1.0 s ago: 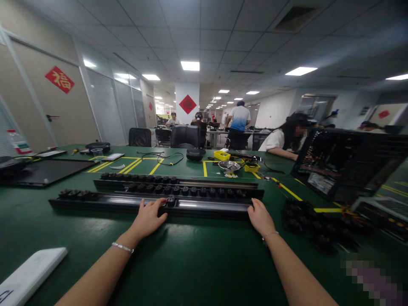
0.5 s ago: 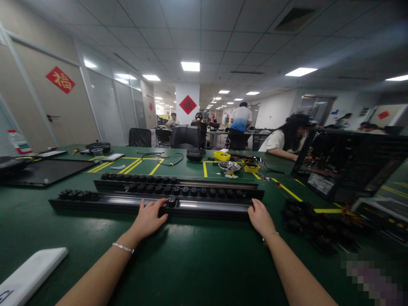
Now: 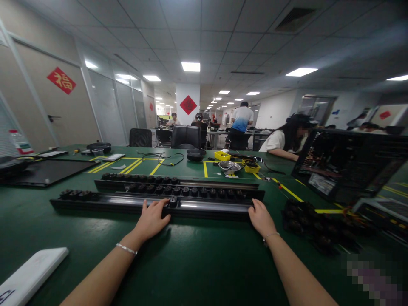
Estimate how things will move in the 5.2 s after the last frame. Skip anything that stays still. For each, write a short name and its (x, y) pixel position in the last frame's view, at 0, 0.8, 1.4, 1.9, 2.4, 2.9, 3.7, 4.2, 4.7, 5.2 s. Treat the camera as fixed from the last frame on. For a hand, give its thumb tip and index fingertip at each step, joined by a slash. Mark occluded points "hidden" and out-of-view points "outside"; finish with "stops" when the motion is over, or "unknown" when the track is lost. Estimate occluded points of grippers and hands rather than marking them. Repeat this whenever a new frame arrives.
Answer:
black caster wheel: (174, 202) (177, 202) (180, 202) (180, 202) (182, 203) (184, 203) (186, 203) (189, 203) stops
left hand: (168, 215)/(169, 201) (171, 216)/(173, 201) (174, 215)/(175, 202) (176, 214)/(176, 201) (181, 214)/(177, 200) (182, 214)/(179, 200) (186, 216)/(182, 199) (189, 218)/(185, 199) (191, 218)/(187, 199) (193, 218)/(188, 200)

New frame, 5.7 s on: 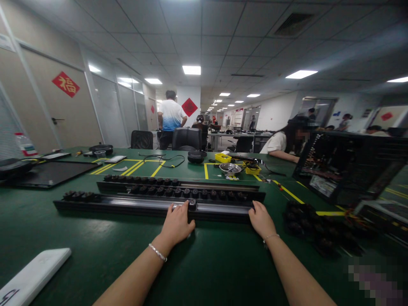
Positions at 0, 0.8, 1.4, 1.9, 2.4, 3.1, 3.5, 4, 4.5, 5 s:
black caster wheel: (193, 205) (197, 205) (198, 204) (200, 205) (202, 205) (203, 205) (204, 204) (206, 205) (207, 205) (210, 205)
left hand: (193, 220)/(189, 201) (197, 222)/(193, 201) (199, 222)/(194, 201) (200, 221)/(196, 201) (203, 223)/(199, 202) (205, 224)/(200, 201) (206, 224)/(201, 201) (207, 223)/(202, 201) (209, 223)/(204, 201) (211, 226)/(206, 202)

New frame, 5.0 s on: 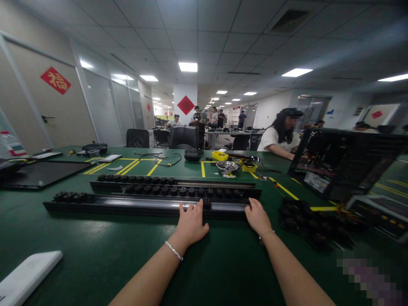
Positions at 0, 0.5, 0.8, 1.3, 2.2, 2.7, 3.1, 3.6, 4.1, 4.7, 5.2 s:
black caster wheel: (207, 203) (208, 203) (208, 203) (208, 204) (208, 204) (208, 204) (209, 204) (211, 204) (212, 204) (215, 204) (216, 203)
left hand: (208, 223)/(203, 200) (209, 224)/(204, 200) (209, 224)/(205, 200) (208, 224)/(205, 200) (207, 224)/(205, 201) (207, 224)/(205, 201) (207, 224)/(205, 202) (207, 225)/(207, 204) stops
right hand: (249, 206)/(249, 199) (249, 205)/(249, 199) (249, 205)/(249, 199) (228, 211)/(221, 202) (220, 217)/(211, 209) (220, 218)/(211, 209) (222, 218)/(212, 209) (225, 217)/(215, 209) (224, 217)/(215, 209) (227, 216)/(218, 209) (228, 216)/(219, 210)

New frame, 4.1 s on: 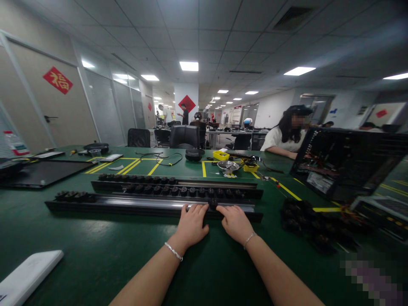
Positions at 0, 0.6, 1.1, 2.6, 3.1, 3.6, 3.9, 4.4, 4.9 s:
black caster wheel: (213, 204) (216, 204) (217, 204) (223, 204) (226, 205) (229, 205) (230, 205) (234, 204) (235, 205)
right hand: (225, 218)/(216, 209) (228, 217)/(219, 209) (229, 217)/(220, 210) (236, 216)/(227, 210) (238, 215)/(230, 211) (241, 214)/(233, 211) (242, 213)/(234, 211) (238, 207)/(237, 203) (232, 206)/(233, 201)

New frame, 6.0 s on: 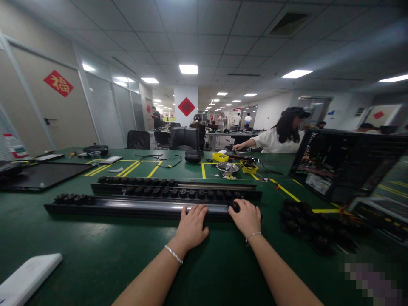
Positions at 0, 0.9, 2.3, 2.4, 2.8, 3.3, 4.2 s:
black caster wheel: (235, 207) (237, 206) (246, 205) (246, 205) (250, 205) (253, 206) (260, 207)
right hand: (231, 207)/(233, 202) (234, 206)/(236, 204) (242, 207)/(249, 200) (243, 208)/(250, 200) (246, 207)/(251, 200) (249, 207)/(253, 200) (255, 207)/(259, 204)

